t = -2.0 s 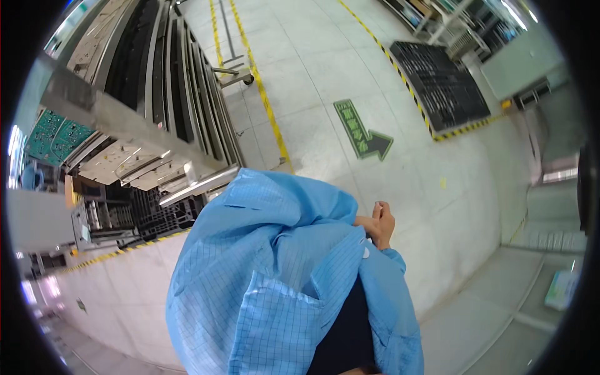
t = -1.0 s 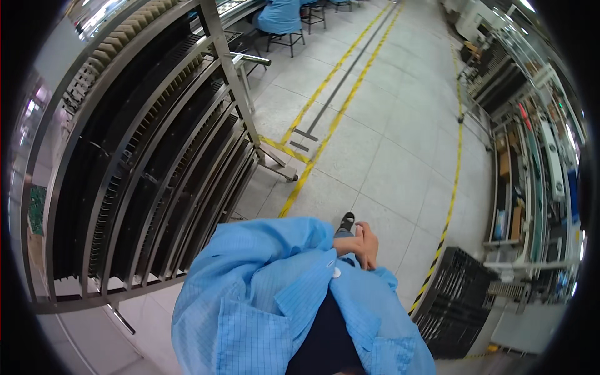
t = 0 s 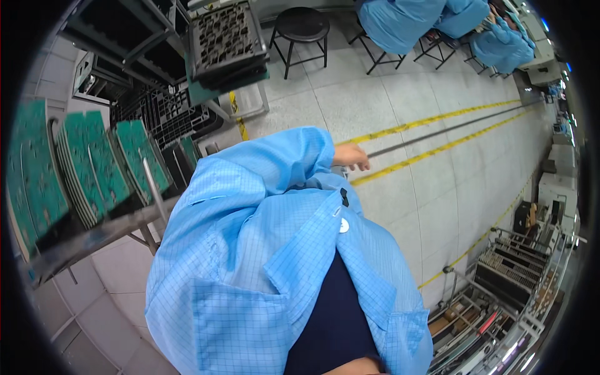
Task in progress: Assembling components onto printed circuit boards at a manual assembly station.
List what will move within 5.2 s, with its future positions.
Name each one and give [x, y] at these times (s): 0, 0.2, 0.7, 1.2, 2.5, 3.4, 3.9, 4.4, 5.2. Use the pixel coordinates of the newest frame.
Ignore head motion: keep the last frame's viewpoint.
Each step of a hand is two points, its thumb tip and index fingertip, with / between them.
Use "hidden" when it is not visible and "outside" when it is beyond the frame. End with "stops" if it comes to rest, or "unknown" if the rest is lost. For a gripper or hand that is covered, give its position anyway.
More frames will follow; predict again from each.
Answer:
left hand: [366, 162]/[369, 168] [347, 107]/[349, 112] [321, 36]/[325, 39] outside outside outside outside outside [233, 80]/[241, 89]
right hand: [364, 227]/[369, 221] [392, 195]/[400, 187] [382, 59]/[385, 55] [361, 18]/[359, 19] [352, 3]/[351, 2] outside outside [353, 9]/[354, 6] [249, 4]/[237, 11]

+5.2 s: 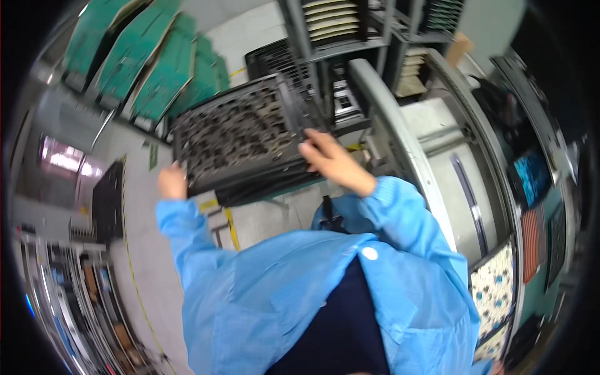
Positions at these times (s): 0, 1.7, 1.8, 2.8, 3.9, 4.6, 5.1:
black PCB carrier tray: [240, 132] [454, 188] [451, 180] [465, 167] stops
cream circuit board panel: hidden hidden hidden outside [492, 145] [502, 146] [511, 151]
left hand: [176, 161]/[175, 172] [446, 84]/[439, 81] [432, 16]/[430, 7] outside [486, 110]/[500, 91] [475, 84]/[474, 89] [485, 90]/[490, 98]
right hand: [303, 148]/[306, 133] [467, 248]/[470, 246] [469, 242]/[468, 242] [523, 213]/[519, 205] [524, 188]/[522, 178] [531, 209]/[533, 201] [537, 226]/[535, 212]

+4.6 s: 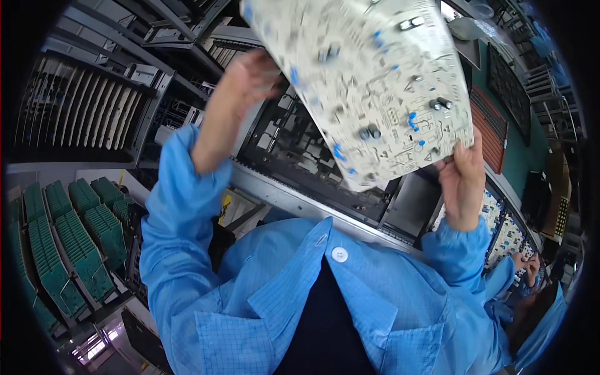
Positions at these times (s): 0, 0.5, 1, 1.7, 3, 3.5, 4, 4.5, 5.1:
cream circuit board panel: [367, 80] [384, 85] [351, 129] [346, 137] [340, 136] [339, 137] [343, 137] [349, 139] [352, 144]
left hand: [252, 66]/[271, 53] [281, 46]/[301, 42] [314, 44]/[317, 54] [313, 68]/[317, 58] [294, 83]/[303, 70] [303, 83]/[310, 71] [280, 70]/[291, 53] [306, 134]/[287, 113] [295, 144]/[283, 112]
right hand: [460, 141]/[458, 117] [480, 171]/[469, 134] [426, 149]/[446, 114] [412, 153]/[426, 124] [395, 115]/[393, 98] [387, 109]/[388, 93] [390, 109]/[390, 94] [421, 179]/[424, 157] [418, 195]/[414, 169]

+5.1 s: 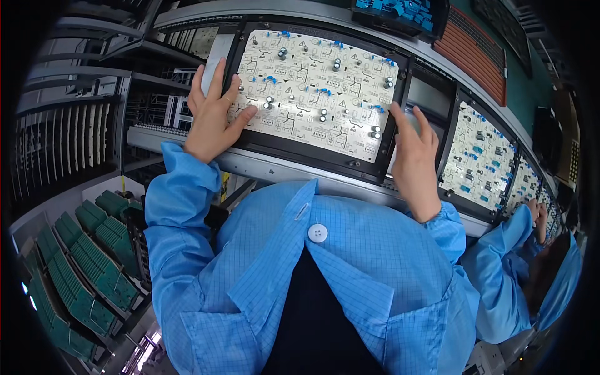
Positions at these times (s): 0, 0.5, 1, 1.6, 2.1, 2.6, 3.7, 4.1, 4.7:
left hand: [253, 109]/[233, 81] [253, 113]/[238, 79] [308, 164]/[328, 138] [317, 177]/[333, 142] [345, 175]/[348, 158] [351, 164]/[357, 156] [229, 115]/[236, 107] [234, 116]/[238, 108] [263, 39]/[263, 36]
right hand: [409, 139]/[397, 108] [415, 122]/[398, 98] [405, 73]/[413, 63] [407, 74]/[407, 67] [388, 151]/[391, 143] [392, 149]/[390, 142] [368, 151]/[357, 145] stops

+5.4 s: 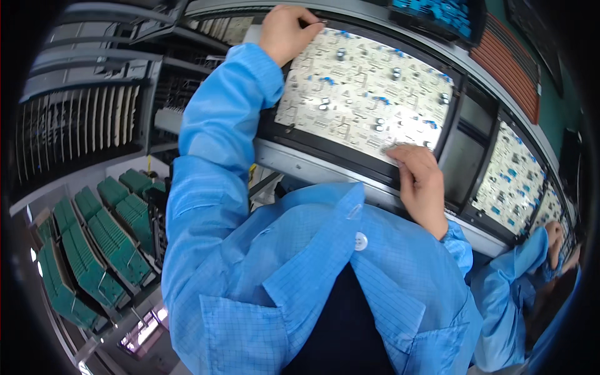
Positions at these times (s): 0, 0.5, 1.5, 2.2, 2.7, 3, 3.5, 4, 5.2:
small blue connector: hidden hidden hidden [303, 46] [292, 29] [295, 22] hidden hidden [279, 22]
tiny black electronic component: hidden hidden hidden hidden [437, 92] [413, 70] stops
left hand: [319, 28]/[311, 22] [305, 25]/[301, 13] [413, 2]/outside [307, 53]/[312, 46] [289, 30]/[299, 22] [289, 21]/[299, 11] [279, 14]/[287, 7] [277, 16]/[285, 9] [275, 22]/[285, 12]
right hand: [405, 161]/[395, 154] [460, 81]/[452, 67] [456, 126]/[471, 104] [503, 39]/[503, 36] [463, 83]/[458, 83] [434, 80]/[433, 87] [440, 81]/[438, 92] [441, 80]/[439, 92] [434, 81]/[435, 91]

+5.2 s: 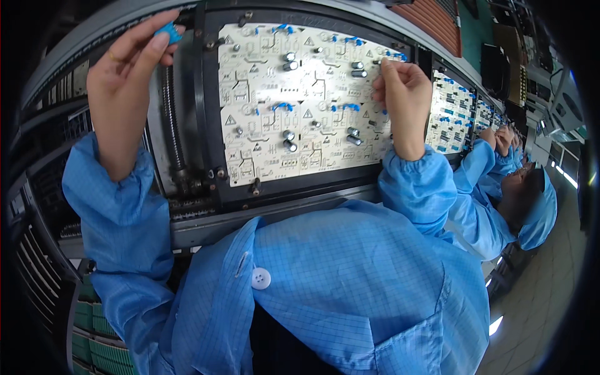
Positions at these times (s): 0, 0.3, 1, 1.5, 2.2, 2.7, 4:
small blue connector: [169, 35] [162, 38] [153, 40] [220, 123] [371, 107] [371, 87] hidden
tiny black electronic component: [376, 63] [377, 62] [386, 62] [394, 71] [394, 71] [394, 71] hidden
tiny black electronic component: hidden hidden hidden hidden [396, 116] [404, 125] [407, 133]
left hand: [163, 37]/[174, 14] [158, 41]/[167, 19] [150, 45]/[155, 24] [212, 134]/[215, 97] [367, 110]/[372, 95] [369, 86]/[371, 80] [362, 89]/[353, 85]
right hand: [384, 61]/[383, 68] [381, 64]/[381, 70] [385, 78]/[382, 74] outside [402, 116]/[399, 113] [411, 119]/[407, 114] [409, 132]/[410, 127]

